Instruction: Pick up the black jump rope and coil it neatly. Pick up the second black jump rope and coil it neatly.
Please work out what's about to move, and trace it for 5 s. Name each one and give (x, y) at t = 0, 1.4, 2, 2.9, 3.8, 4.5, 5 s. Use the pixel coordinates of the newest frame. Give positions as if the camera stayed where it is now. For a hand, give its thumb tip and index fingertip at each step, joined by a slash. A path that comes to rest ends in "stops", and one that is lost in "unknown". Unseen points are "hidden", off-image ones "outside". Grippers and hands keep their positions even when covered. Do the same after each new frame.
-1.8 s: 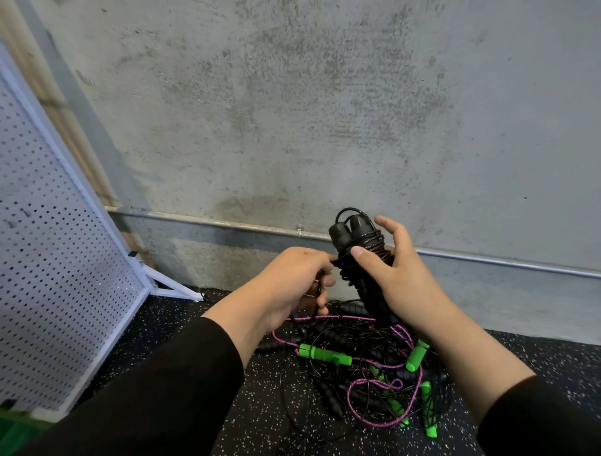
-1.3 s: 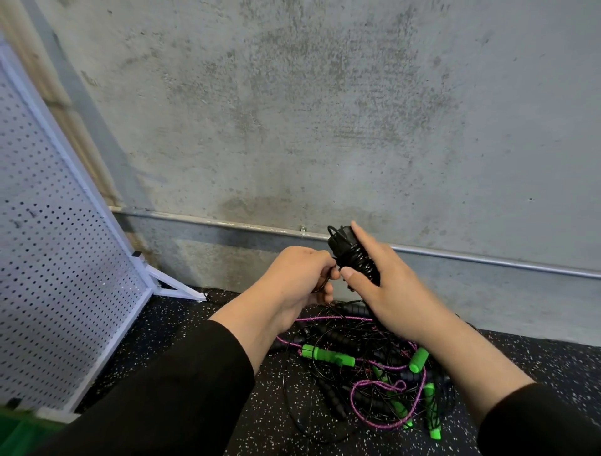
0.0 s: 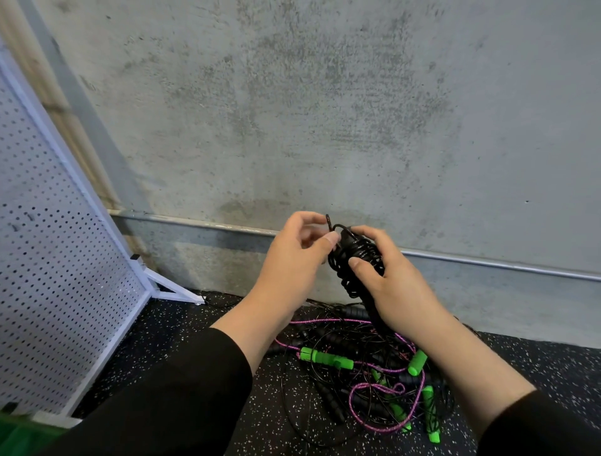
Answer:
black jump rope: (358, 266) (353, 270) (345, 281) (346, 270) (197, 310) (165, 384) (171, 383)
left hand: (333, 234)/(333, 221) (324, 236)/(335, 239) (342, 248)/(344, 257) (301, 239)/(308, 256) (225, 324)/(211, 294) (171, 387)/(173, 372) (167, 383)/(167, 374)
right hand: (351, 259)/(348, 231) (345, 274)/(349, 244) (331, 295)/(341, 231) (345, 253)/(350, 240) (231, 300)/(219, 306) (181, 383)/(174, 389) (182, 387)/(192, 386)

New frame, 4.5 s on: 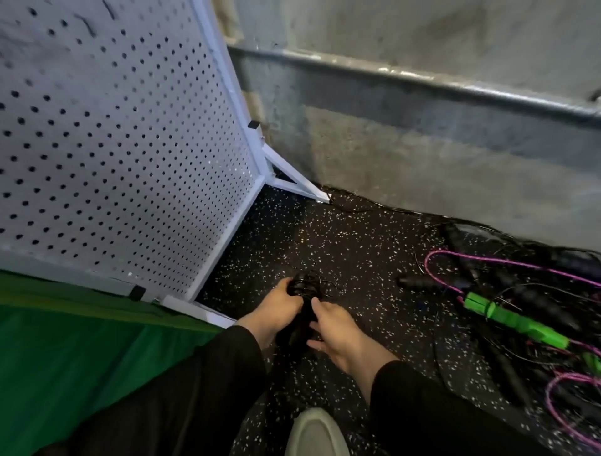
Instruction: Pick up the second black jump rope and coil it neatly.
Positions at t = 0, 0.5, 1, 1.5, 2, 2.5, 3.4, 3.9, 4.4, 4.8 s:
black jump rope: (301, 306) (306, 304) (320, 302) (335, 301) (351, 299) hidden hidden hidden hidden hidden
black jump rope with ribbed foam handles: (535, 301) (535, 301) (535, 301) (535, 301) (523, 294) outside hidden hidden hidden hidden
left hand: (301, 303)/(299, 282) (295, 295)/(291, 281) (519, 223)/(495, 226) (557, 328)/(531, 317) (530, 316)/(514, 311) outside unknown
right hand: (313, 301)/(302, 303) (315, 306)/(320, 303) (593, 266)/(577, 275) outside (542, 327)/(531, 312) outside unknown

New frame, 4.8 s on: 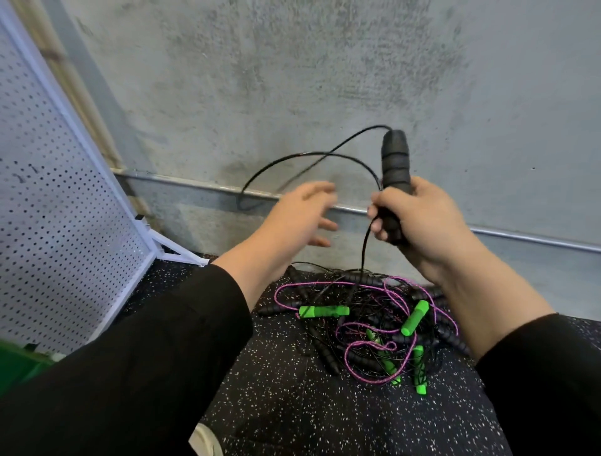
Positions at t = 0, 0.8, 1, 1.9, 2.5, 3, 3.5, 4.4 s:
black jump rope with ribbed foam handles: (394, 183) (348, 222) (350, 214) (378, 208) (354, 219) (405, 180) (365, 215) (405, 179)
left hand: (332, 193)/(338, 189) (302, 162)/(312, 166) (301, 156)/(326, 176) (336, 185)/(342, 201) (317, 181)/(332, 185) (378, 266)/(386, 267) (320, 163)/(339, 174) (354, 194)/(365, 214)
right hand: (372, 200)/(380, 194) (327, 243)/(331, 228) (335, 238)/(340, 220) (367, 236)/(373, 219) (339, 244)/(342, 227) (377, 196)/(390, 187) (349, 247)/(351, 223) (378, 197)/(392, 186)

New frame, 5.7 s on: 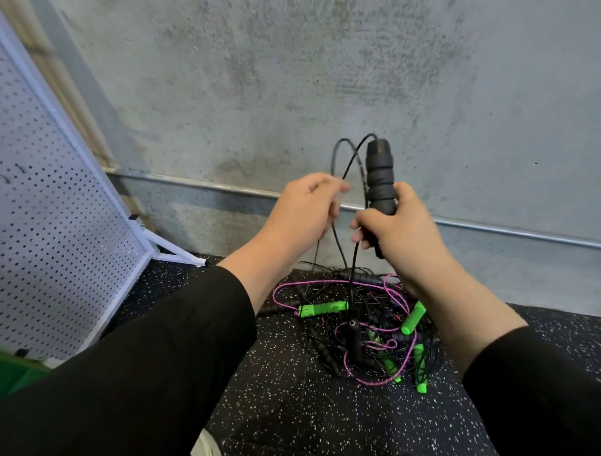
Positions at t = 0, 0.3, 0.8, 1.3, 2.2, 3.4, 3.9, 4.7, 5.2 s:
black jump rope with ribbed foam handles: (379, 193) (409, 172) (367, 207) (403, 177) (342, 228) (367, 217) (375, 202) (355, 217) (367, 224)
left hand: (335, 186)/(350, 194) (352, 238)/(351, 252) (325, 186)/(343, 191) (347, 245)/(341, 238) (328, 192)/(324, 209) (333, 184)/(334, 198) (334, 203)/(348, 219) (342, 191)/(330, 210) (350, 195)/(339, 213)
right hand: (362, 217)/(369, 200) (377, 187)/(392, 176) (354, 229)/(359, 213) (383, 181)/(398, 171) (353, 206)/(329, 217) (382, 195)/(328, 213) (379, 194)/(371, 179) (374, 191)/(355, 205) (372, 209)/(336, 229)

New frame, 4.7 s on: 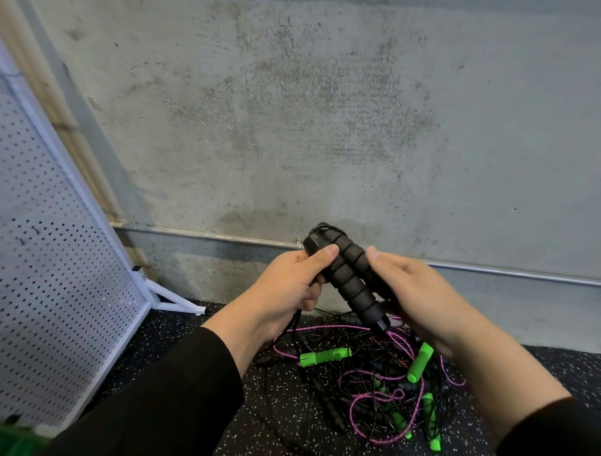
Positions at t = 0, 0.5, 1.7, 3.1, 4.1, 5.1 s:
black jump rope with ribbed foam handles: (347, 273) (358, 280) (350, 273) (334, 278) (365, 245) (323, 258)
left hand: (334, 248)/(324, 267) (341, 254)/(332, 270) (330, 243)/(331, 266) (332, 252)/(330, 286) (323, 241)/(337, 262) (327, 241)/(323, 270)
right hand: (362, 250)/(347, 260) (361, 266)/(330, 285) (345, 264)/(346, 267) (330, 302)/(325, 250) (384, 240)/(358, 248) (341, 254)/(344, 254)

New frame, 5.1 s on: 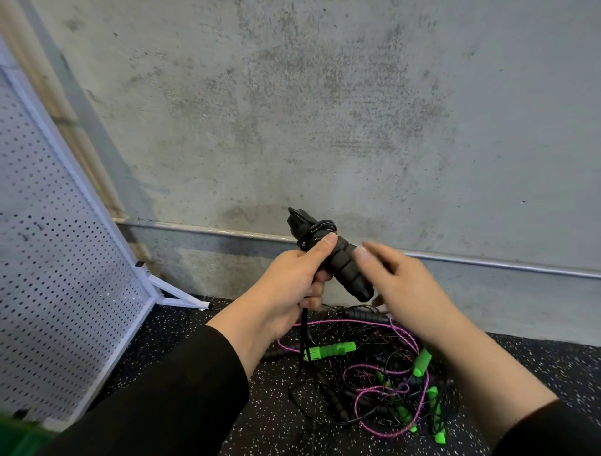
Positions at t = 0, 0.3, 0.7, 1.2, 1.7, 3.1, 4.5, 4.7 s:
black jump rope with ribbed foam handles: (331, 252) (346, 253) (363, 233) (337, 239) (334, 246) (349, 246) (345, 243) (350, 237)
left hand: (335, 235)/(331, 264) (340, 239)/(335, 266) (338, 236)/(346, 258) (340, 232)/(344, 260) (336, 231)/(334, 254) (335, 240)/(335, 264) (330, 236)/(332, 258) (333, 245)/(339, 266)
right hand: (350, 248)/(351, 248) (376, 249)/(338, 275) (392, 232)/(366, 241) (351, 252)/(345, 236) (368, 233)/(340, 253) (373, 242)/(352, 248) (373, 240)/(355, 249) (379, 239)/(363, 242)

